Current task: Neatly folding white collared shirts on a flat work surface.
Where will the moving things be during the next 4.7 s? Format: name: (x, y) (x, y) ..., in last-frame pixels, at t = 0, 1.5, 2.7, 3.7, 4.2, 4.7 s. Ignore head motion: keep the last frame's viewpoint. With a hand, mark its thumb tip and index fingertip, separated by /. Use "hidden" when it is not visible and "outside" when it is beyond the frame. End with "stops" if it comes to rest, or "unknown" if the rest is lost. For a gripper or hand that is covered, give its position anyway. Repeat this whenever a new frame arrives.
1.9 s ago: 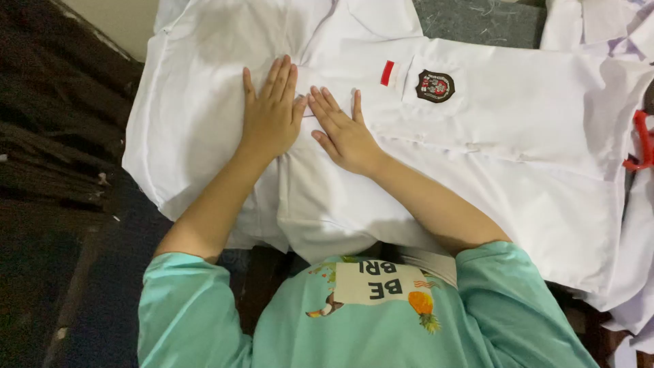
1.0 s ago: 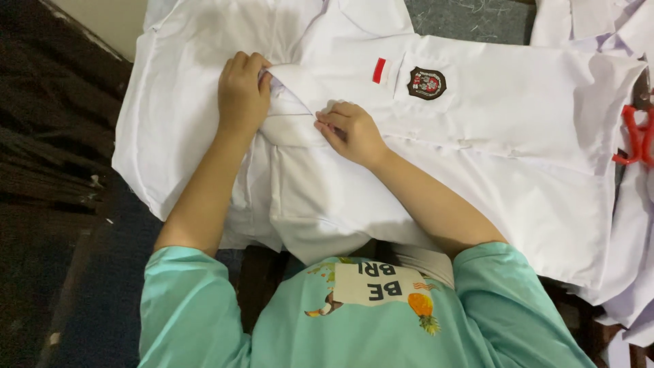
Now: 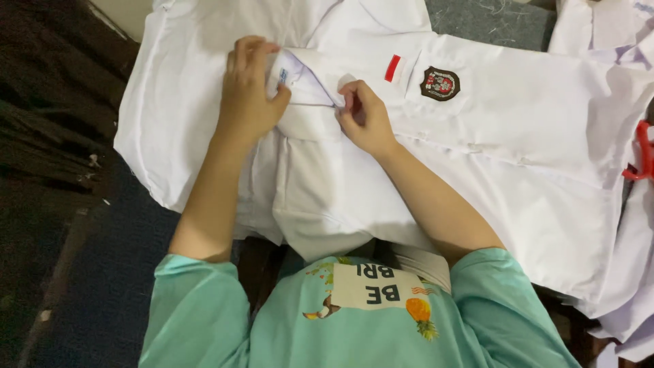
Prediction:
left hand: (279, 85)/(277, 52) (284, 25)/(279, 66) (303, 30)/(296, 36) (344, 87)/(333, 99) (334, 89)/(324, 99) (343, 99)/(327, 85)
right hand: (345, 109)/(343, 98) (369, 96)/(359, 100) (348, 96)/(357, 105) (350, 100)/(348, 95) (348, 95)/(348, 94) (351, 92)/(353, 93)

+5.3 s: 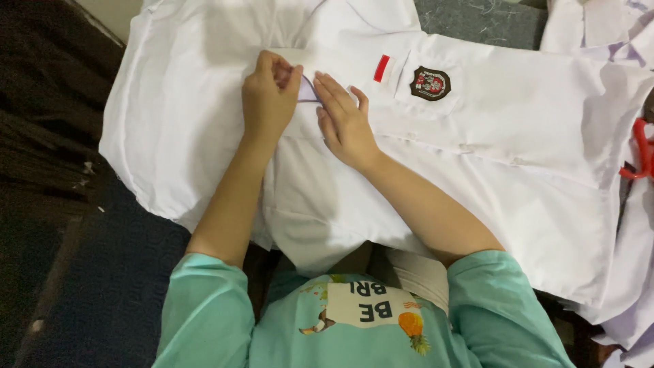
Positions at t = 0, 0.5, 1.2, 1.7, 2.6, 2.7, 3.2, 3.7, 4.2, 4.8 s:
white collared shirt with crest badge and red flag patch: (429, 142) (429, 141) (427, 141) (425, 143) (426, 138) (424, 136) (421, 141) (415, 142) stops
left hand: (298, 68)/(286, 70) (285, 60)/(284, 46) (272, 112)/(273, 101) (272, 106)/(263, 102) (281, 94)/(268, 70) (267, 110)/(246, 87) (274, 142)/(270, 154) (270, 136)/(257, 134) (264, 116)/(258, 118) (258, 109)/(256, 108)
right hand: (324, 111)/(314, 83) (318, 113)/(311, 85) (309, 105)/(301, 101) (305, 103)/(305, 100) (308, 116)/(305, 97) (313, 95)/(306, 96) (257, 31)/(286, 56) (263, 18)/(285, 53) (244, 41)/(284, 51) (275, 57)/(272, 59)

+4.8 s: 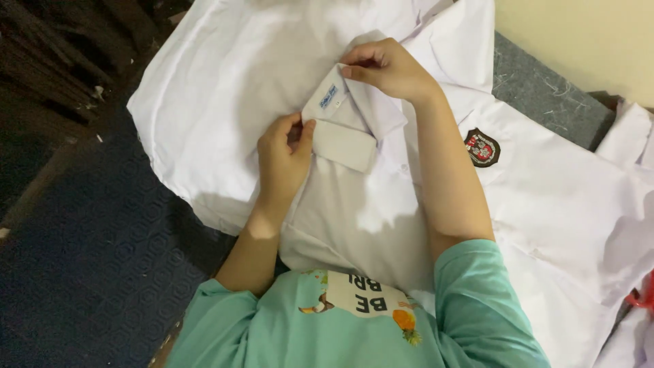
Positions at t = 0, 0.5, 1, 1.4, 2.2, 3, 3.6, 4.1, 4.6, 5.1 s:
left hand: (310, 122)/(307, 118) (305, 125)/(296, 107) (320, 139)/(310, 122) (316, 152)/(292, 119) (281, 251)/(280, 253) (294, 277)/(297, 268) (295, 276)/(293, 281) (290, 196)/(281, 178) (318, 127)/(308, 127) (378, 135)/(385, 112)
right hand: (343, 71)/(339, 73) (336, 73)/(338, 66) (339, 68)/(344, 67) (347, 56)/(353, 64) (482, 18)/(495, 26) outside (530, 21)/(558, 31) (411, 22)/(397, 29) (334, 47)/(354, 72) (464, 90)/(454, 94)

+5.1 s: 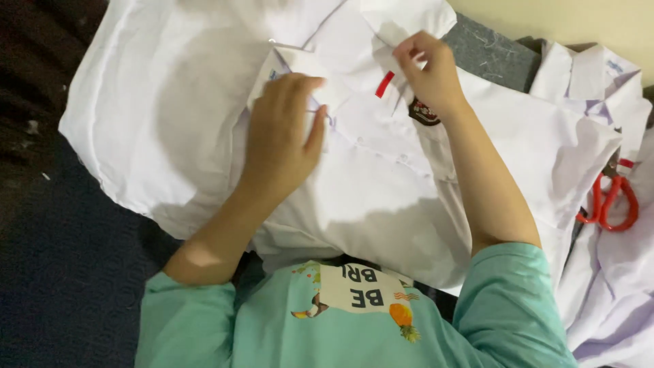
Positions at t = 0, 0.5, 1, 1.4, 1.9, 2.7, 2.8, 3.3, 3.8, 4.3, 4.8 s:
left hand: (323, 110)/(324, 86) (366, 136)/(369, 64) (357, 112)/(367, 62) (357, 91)/(375, 79) (360, 90)/(374, 88) (390, 240)/(388, 175) (383, 245)/(387, 177) (381, 239)/(386, 193) (276, 161)/(262, 148) (283, 164)/(283, 155) (369, 201)/(372, 171)
right hand: (401, 55)/(392, 60) (380, 104)/(383, 75) (383, 136)/(368, 125) (378, 132)/(377, 135) (518, 58)/(531, 60) (398, 183)/(398, 174) (397, 181)/(398, 174) (512, 68)/(504, 92) (348, 137)/(346, 104) (346, 265)/(334, 246) (455, 229)/(466, 202)

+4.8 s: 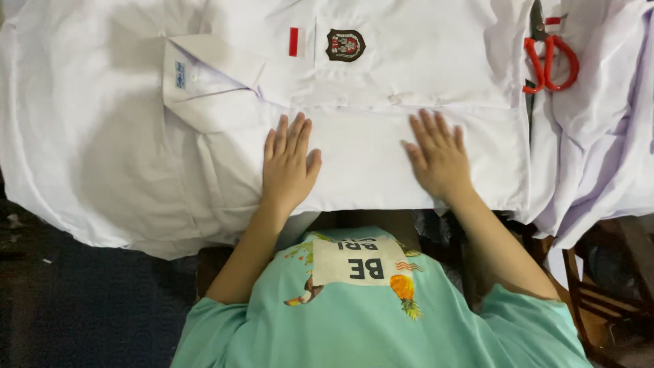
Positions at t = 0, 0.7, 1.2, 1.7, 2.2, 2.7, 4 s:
left hand: (317, 152)/(308, 123) (438, 171)/(443, 145) (487, 154)/(485, 118) (463, 104)/(465, 98) (465, 85)/(466, 86) (470, 99)/(472, 96) outside
right hand: (406, 145)/(408, 117) (511, 106)/(515, 104) (531, 96)/(521, 87) (511, 104)/(518, 99) (516, 105)/(521, 98) (522, 99)/(518, 97) outside/(544, 17)

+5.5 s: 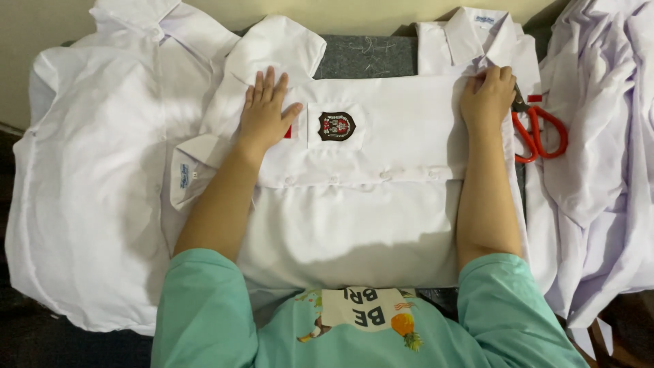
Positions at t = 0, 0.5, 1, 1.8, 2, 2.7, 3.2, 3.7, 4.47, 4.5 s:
left hand: (301, 105)/(283, 75) (312, 112)/(304, 82) (329, 122)/(314, 86) (331, 129)/(319, 90) (333, 124)/(314, 84) (330, 121)/(322, 90) (226, 68)/(217, 60) (228, 78)/(227, 66) (233, 72)/(227, 67) (233, 72)/(227, 67)
right hand: (475, 82)/(483, 79) (417, 92)/(441, 67) (338, 49)/(336, 45) (326, 29)/(326, 31) (316, 38)/(320, 41) (315, 43)/(323, 29) (288, 27)/(284, 15) (258, 41)/(266, 27) (292, 59)/(318, 37) (292, 59)/(318, 38)

